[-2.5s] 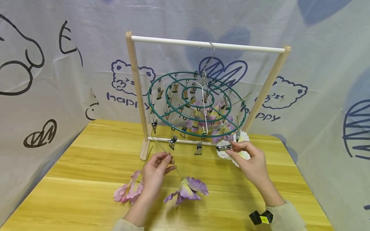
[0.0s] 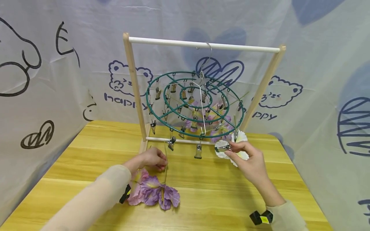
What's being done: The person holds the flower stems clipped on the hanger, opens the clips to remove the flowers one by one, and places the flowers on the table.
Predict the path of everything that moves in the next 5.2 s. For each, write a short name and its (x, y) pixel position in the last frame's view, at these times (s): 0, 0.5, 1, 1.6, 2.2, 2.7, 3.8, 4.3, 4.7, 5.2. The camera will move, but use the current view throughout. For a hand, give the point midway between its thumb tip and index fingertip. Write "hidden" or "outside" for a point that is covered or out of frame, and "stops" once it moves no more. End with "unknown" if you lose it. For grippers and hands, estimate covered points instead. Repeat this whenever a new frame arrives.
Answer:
white artificial flower: (235, 145) (235, 145) (235, 145) (235, 145) (235, 145) (235, 145) (235, 145) (239, 152) (236, 154) (234, 158)
left hand: (167, 161) (167, 163) (167, 163) (167, 155) (183, 156) (199, 162) (231, 142) (229, 136) (226, 137) (223, 139)
right hand: (224, 148) (226, 148) (228, 144) (228, 144) (234, 145) (246, 137) (237, 125) (234, 128) (232, 130) (232, 134)

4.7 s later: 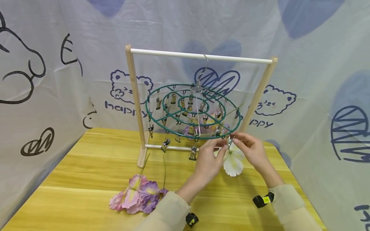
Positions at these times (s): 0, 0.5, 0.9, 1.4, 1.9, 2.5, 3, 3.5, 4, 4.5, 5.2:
white artificial flower: (232, 159) (231, 162) (230, 167) (230, 173) (221, 177) (213, 180) (212, 180) (211, 180) (212, 181) (212, 184) (215, 194)
left hand: (224, 142) (221, 145) (217, 147) (208, 151) (196, 153) (187, 155) (186, 155) (186, 155) (185, 157) (183, 159) (183, 164)
right hand: (229, 136) (229, 140) (229, 143) (222, 149) (211, 153) (201, 155) (200, 154) (201, 153) (202, 153) (204, 152) (209, 151)

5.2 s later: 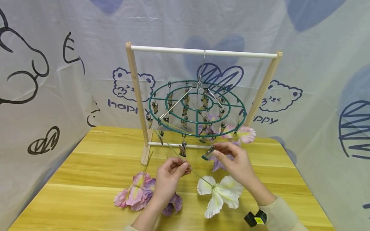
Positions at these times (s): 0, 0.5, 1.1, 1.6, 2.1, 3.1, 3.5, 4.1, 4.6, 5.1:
white artificial flower: (218, 192) (215, 195) (204, 205) (195, 210) (192, 208) (193, 210) (193, 207) (197, 206) stops
left hand: (186, 162) (186, 161) (186, 160) (189, 157) (188, 161) (187, 171) (187, 169) (188, 166) (189, 155) (192, 137)
right hand: (212, 149) (215, 145) (216, 145) (216, 146) (218, 146) (218, 146) (219, 147) (219, 145) (223, 142) (226, 137)

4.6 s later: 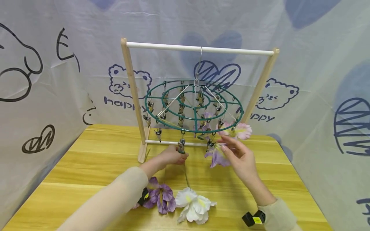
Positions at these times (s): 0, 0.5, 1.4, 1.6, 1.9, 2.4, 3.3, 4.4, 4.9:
light purple artificial flower: (218, 156) (218, 156) (215, 158) (215, 159) (214, 160) (214, 164) (214, 166) (213, 168) (216, 174)
left hand: (185, 153) (188, 135) (191, 134) (192, 134) (193, 133) (192, 133) (192, 135) (191, 139) (191, 141)
right hand: (219, 141) (222, 135) (210, 135) (208, 134) (206, 132) (205, 134) (207, 137) stops

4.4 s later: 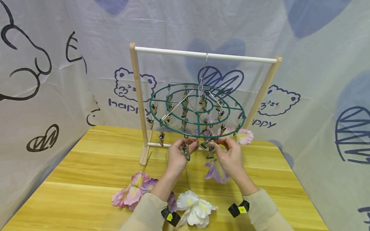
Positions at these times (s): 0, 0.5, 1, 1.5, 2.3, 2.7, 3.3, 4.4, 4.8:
light purple artificial flower: (217, 171) (220, 177) (221, 184) (219, 195) (213, 200) (215, 203) (219, 211) (224, 213) (226, 213)
left hand: (194, 142) (194, 144) (194, 148) (196, 153) (202, 157) (203, 162) (204, 169) (206, 175) (206, 171)
right hand: (211, 142) (212, 141) (215, 141) (216, 141) (218, 141) stops

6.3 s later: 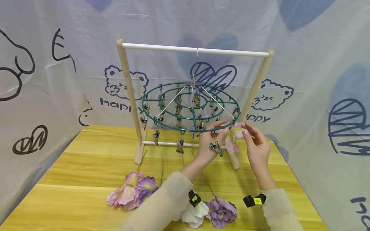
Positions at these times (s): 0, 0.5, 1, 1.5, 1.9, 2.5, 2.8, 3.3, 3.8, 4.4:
pink artificial flower: (234, 137) (234, 137) (234, 141) (232, 151) (228, 156) (226, 158) (226, 158) (226, 160) (226, 162) (224, 162)
left hand: (224, 125) (228, 123) (228, 125) (222, 126) (218, 123) (217, 124) stops
right hand: (241, 126) (237, 116) (231, 120) (230, 125) (229, 129) (228, 134) (229, 135) (230, 135) stops

